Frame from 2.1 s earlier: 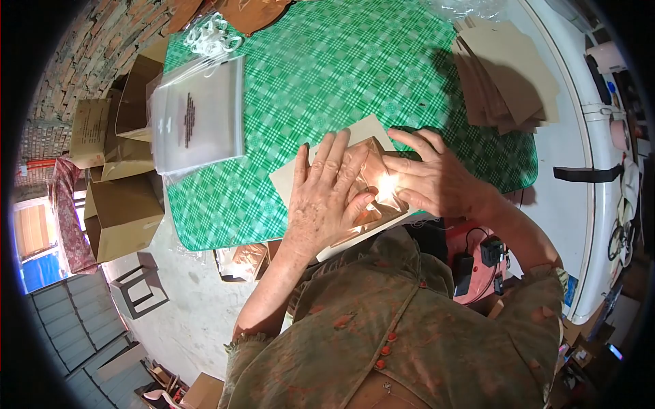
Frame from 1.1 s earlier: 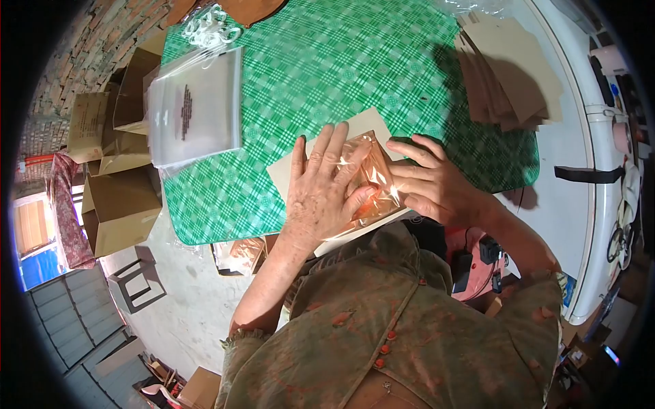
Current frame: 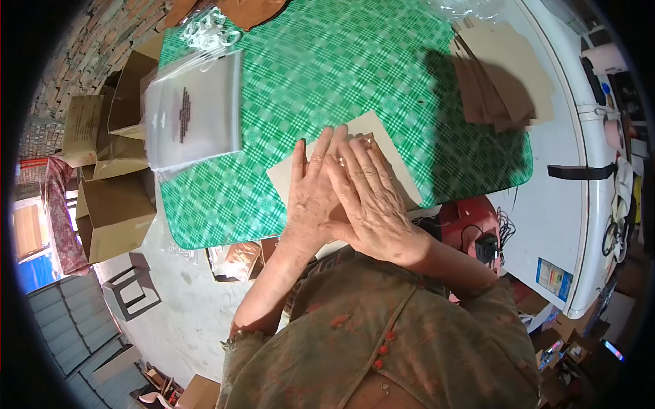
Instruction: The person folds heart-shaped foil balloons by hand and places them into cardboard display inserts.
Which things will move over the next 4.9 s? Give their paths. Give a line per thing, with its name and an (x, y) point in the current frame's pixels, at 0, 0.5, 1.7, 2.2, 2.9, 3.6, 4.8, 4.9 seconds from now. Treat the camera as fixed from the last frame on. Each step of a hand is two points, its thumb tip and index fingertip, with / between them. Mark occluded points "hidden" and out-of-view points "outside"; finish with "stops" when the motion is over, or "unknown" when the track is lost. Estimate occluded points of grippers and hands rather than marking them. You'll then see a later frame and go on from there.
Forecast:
folded copper foil balloon: (358, 179) (349, 189) (332, 196) (341, 192) (337, 193) (342, 190) (353, 188) (351, 187)
left hand: (364, 186)/(362, 140) (355, 188)/(351, 139) (302, 216)/(300, 190) (303, 214)/(302, 189) (301, 197)/(299, 180) (304, 172)/(292, 175) (339, 169)/(324, 129) (356, 183)/(340, 133)
right hand: (323, 229)/(331, 155) (333, 209)/(353, 138) (332, 202)/(330, 149) (335, 209)/(310, 172) (336, 212)/(307, 177) (335, 213)/(310, 185) (339, 220)/(324, 197) (333, 218)/(320, 187)

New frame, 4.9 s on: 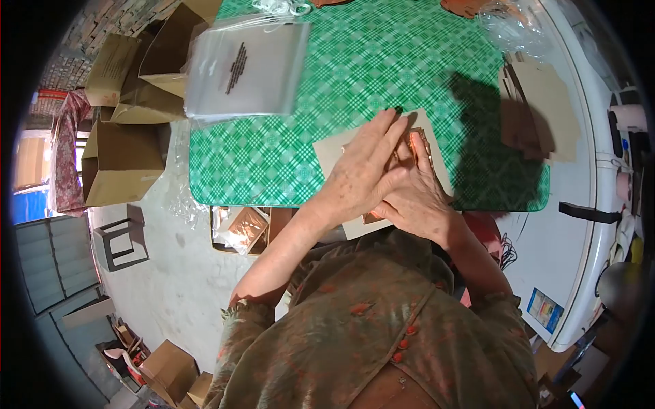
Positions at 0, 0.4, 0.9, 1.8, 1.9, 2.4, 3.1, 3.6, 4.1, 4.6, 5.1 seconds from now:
folded copper foil balloon: (396, 174) (400, 171) (405, 170) (414, 172) stops
cardboard display insert: (383, 173) (388, 169) stops
left hand: (404, 170)/(401, 121) (414, 179)/(404, 123) (414, 180)/(412, 130) (418, 181)/(415, 136) stops
right hand: (369, 201)/(363, 169) (369, 213)/(376, 163) (413, 217)/(430, 163) (443, 180)/(433, 151) (443, 180)/(433, 152) (441, 184)/(430, 160) (450, 152)/(445, 125) (438, 170)/(427, 153) (443, 176)/(432, 159) (448, 175)/(433, 154) (448, 163)/(431, 150)

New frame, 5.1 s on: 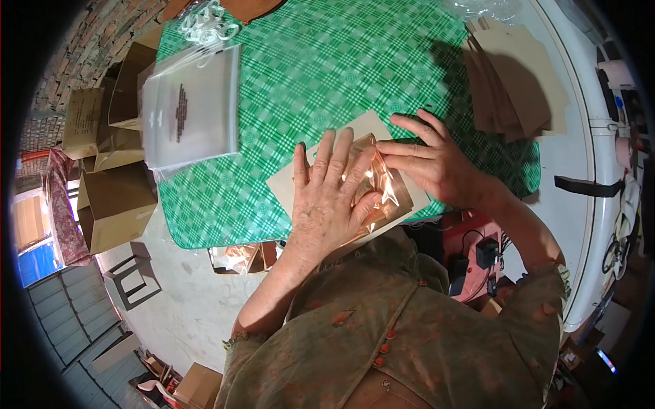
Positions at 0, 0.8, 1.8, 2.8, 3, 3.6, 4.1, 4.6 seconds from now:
folded copper foil balloon: (372, 186) (367, 184) (351, 189) (378, 207) (375, 214) (372, 212) (383, 211) (393, 209)
cardboard display insert: (348, 184) (347, 185) (340, 188) (356, 211) (352, 212) (367, 207) (379, 205) (393, 206)
clear plastic bag with warning text: hidden hidden hidden hidden hidden (174, 115) (183, 120) (296, 151)
right hand: (412, 169)/(389, 158) (392, 227)/(389, 182) (337, 191)/(350, 128) (383, 231)/(380, 205) (382, 227)/(384, 199) (390, 228)/(387, 226) (405, 228)/(397, 231) (416, 224)/(413, 202)

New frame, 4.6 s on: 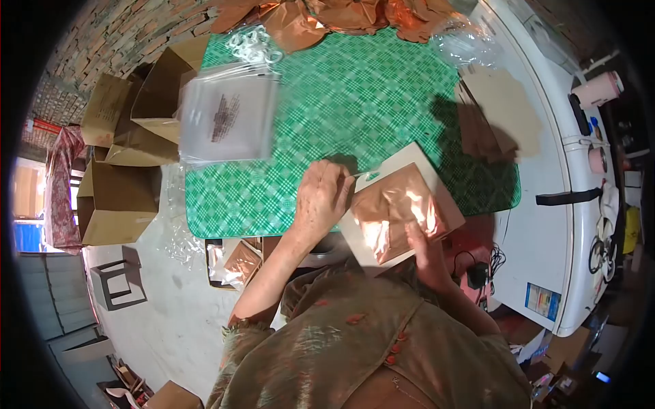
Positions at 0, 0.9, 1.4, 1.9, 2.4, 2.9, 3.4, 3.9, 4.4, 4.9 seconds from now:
folded copper foil balloon: (397, 213) (411, 191) (435, 200) (417, 207) (411, 216) (400, 209) (386, 189) (337, 196) (350, 178) (354, 174)
cardboard display insert: (397, 210) (411, 191) (432, 197) (411, 208) (405, 216) (396, 209) (385, 187) (339, 195) (351, 175) (353, 172)
clear plastic bag with warning text: (325, 155) (325, 166) (330, 165) (334, 166) (335, 178) (347, 181) (355, 177) (326, 181) (339, 160) (340, 157)
left hand: (349, 180)/(342, 175) (346, 203)/(353, 163) (346, 194)/(348, 171) (353, 188)/(346, 181) (359, 208)/(353, 206) (360, 208)/(360, 191) (359, 199)/(357, 192) (319, 195)/(312, 195) (329, 181)/(322, 177) (336, 177)/(327, 177)
right hand: (417, 222)/(413, 209) (430, 199)/(414, 199) (457, 198)/(443, 190) (438, 206)/(425, 209) (430, 215)/(420, 212) (410, 216)/(402, 208) (399, 196)/(390, 186) (416, 232)/(409, 233) (455, 40)/(462, 39) (459, 39)/(464, 30)

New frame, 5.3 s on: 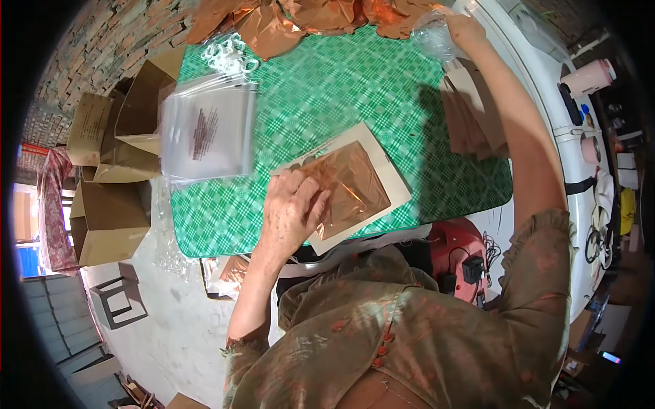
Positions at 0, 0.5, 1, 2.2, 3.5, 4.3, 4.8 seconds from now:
folded copper foil balloon: (343, 190) (342, 187) (344, 189) (340, 264) (329, 238) (332, 229) (325, 217)
cardboard display insert: (342, 188) (340, 185) (342, 187) (341, 256) (329, 233) (331, 226) (326, 219)
clear plastic bag with warning text: (327, 176) (326, 174) (330, 178) (335, 235) (326, 221) (329, 219) (324, 210)
left hand: (324, 193)/(315, 191) (321, 189)/(313, 188) (326, 194)/(319, 193) (300, 288)/(303, 287) (304, 282)/(309, 275) (312, 275)/(307, 267) (308, 267)/(309, 263)
right hand: (449, 22)/(451, 26) (413, 195)/(423, 197) (393, 184)/(404, 181) (386, 264)/(383, 274) (377, 261)/(369, 258) (381, 264)/(397, 244) (333, 258)/(322, 235)

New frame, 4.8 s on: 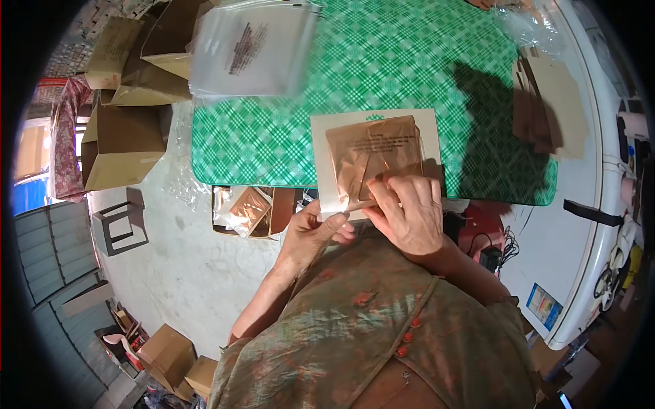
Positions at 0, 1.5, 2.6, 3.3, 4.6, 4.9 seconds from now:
folded copper foil balloon: (375, 164) (371, 169) (369, 168) (370, 173) (385, 196) (386, 197)
cardboard display insert: (376, 166) (373, 175) (371, 174) (371, 177) (384, 195) (385, 198)
clear plastic bag with warning text: (376, 155) (373, 171) (371, 172) (371, 176) (384, 197) (385, 199)
left hand: (342, 215)/(342, 211) (332, 224)/(334, 204) (337, 227)/(330, 205) (341, 229)/(335, 206) (344, 241)/(348, 231) (342, 241)/(347, 225)
right hand: (373, 212)/(371, 183) (421, 223)/(416, 211) (416, 226)/(413, 214) (412, 231)/(411, 216) (413, 148)/(409, 148) (406, 147)/(408, 149)

